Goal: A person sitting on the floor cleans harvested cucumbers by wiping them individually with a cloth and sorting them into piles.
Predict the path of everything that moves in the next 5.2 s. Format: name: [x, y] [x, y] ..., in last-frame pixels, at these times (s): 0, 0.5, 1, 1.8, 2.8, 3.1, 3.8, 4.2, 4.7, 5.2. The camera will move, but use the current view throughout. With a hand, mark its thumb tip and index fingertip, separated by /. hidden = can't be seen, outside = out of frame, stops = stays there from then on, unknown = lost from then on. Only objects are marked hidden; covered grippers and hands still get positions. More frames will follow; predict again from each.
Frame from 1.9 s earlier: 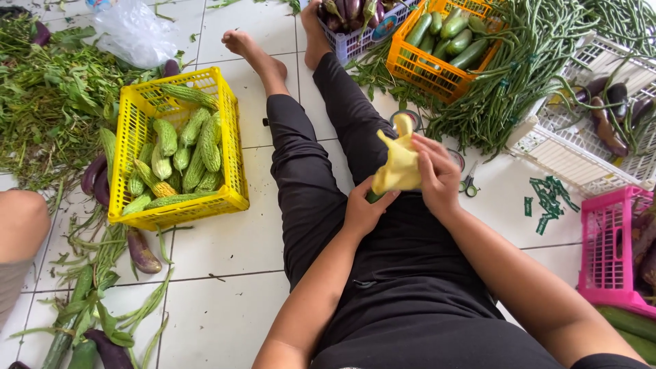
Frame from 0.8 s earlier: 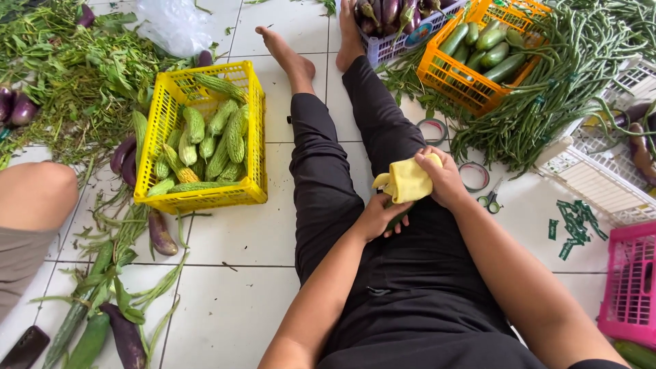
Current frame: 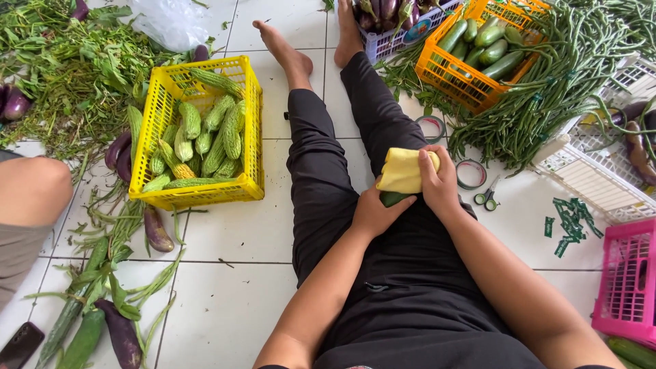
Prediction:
yellow cloth: [403, 171] [397, 168] [410, 176] [403, 179] [379, 170] [368, 175] [385, 188] [419, 177] [518, 198] [523, 203]
small dark green cucumber: [398, 195] [390, 197] [402, 201] hidden [386, 209] [366, 161] [374, 166] [434, 197] [509, 235] [497, 228]
left hand: [412, 197]/[396, 184] [410, 196]/[398, 185] [412, 205]/[407, 193] [405, 200]/[402, 207] [355, 175]/[390, 178] [347, 167]/[371, 160] [370, 175]/[373, 164] [414, 198]/[417, 182] [408, 201]/[415, 192] [415, 210]/[422, 205]
right hand: [422, 153]/[419, 151] [408, 159]/[414, 139] [427, 155]/[422, 149] [408, 174]/[413, 159] [390, 171]/[393, 140] [377, 188]/[381, 153] [391, 194]/[400, 165] [416, 184]/[432, 167] [516, 197]/[528, 201] [530, 202]/[535, 203]

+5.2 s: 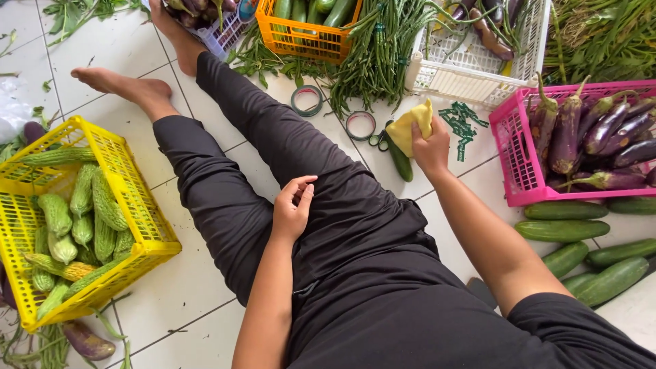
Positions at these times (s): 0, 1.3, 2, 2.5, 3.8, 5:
yellow cloth: [410, 127] [459, 210] [460, 212] [382, 151] [259, 164] [283, 125]
large green cucumber: [562, 230] [562, 230] [551, 253] [448, 131] [267, 186] [283, 151]
left hand: [311, 187]/[316, 179] [462, 232]/[459, 203] [462, 235]/[458, 204] [398, 165]/[389, 144] [261, 155]/[284, 154] [298, 159]/[298, 148]
right hand: [415, 123]/[420, 121] [473, 229]/[475, 221] [498, 245]/[501, 241] [430, 152]/[452, 125] [299, 159]/[295, 141] [282, 137]/[301, 126]

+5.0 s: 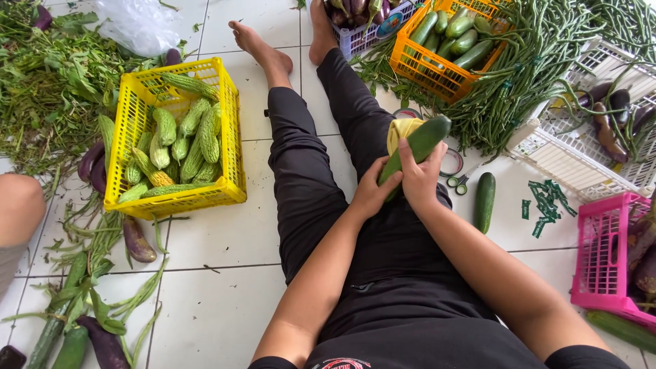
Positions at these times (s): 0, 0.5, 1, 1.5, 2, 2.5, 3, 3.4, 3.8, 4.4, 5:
yellow cloth: [403, 133] [402, 169] [426, 144] [474, 103] [396, 153] [405, 179] [389, 165] [378, 150] [356, 149] [364, 146] [359, 158]
large green cucumber: [413, 152] [360, 149] [389, 157] [399, 161] [391, 174] [386, 184] [381, 205] hidden hidden hidden hidden
left hand: [396, 168]/[393, 160] [363, 152]/[367, 150] [391, 170]/[392, 159] [399, 177]/[399, 161] [392, 187]/[399, 183] [402, 196]/[405, 173] [379, 173]/[396, 166] [378, 169]/[399, 161] [339, 184]/[364, 174] [306, 199]/[333, 184] [334, 163]/[365, 147]
right hand: [397, 143]/[418, 141] [401, 154]/[407, 153] [451, 118]/[447, 108] [539, 46]/[540, 43] [408, 194]/[394, 182] [426, 124]/[435, 147] [400, 141]/[418, 125] [371, 152]/[402, 122] [354, 170]/[378, 129] [359, 169]/[378, 135] [357, 175]/[368, 146]

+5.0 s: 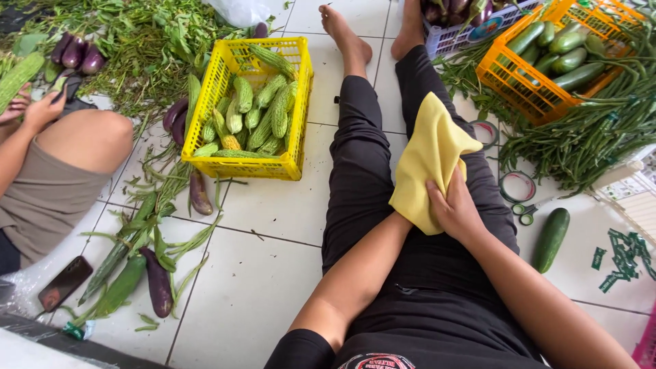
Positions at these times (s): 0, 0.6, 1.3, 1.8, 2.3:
yellow cloth: [430, 164] [492, 164] [518, 146] [502, 146] [485, 148]
large green cucumber: hidden [461, 161] [463, 162] [460, 155] [439, 151]
left hand: [398, 164]/[432, 153] [422, 161]/[449, 154] [449, 166]/[459, 153] [444, 166]/[453, 150] [432, 175]/[436, 145]
right hand: [426, 181]/[442, 153] [465, 177]/[461, 175] [460, 170]/[469, 164] [451, 174]/[458, 167] [438, 195]/[447, 175]

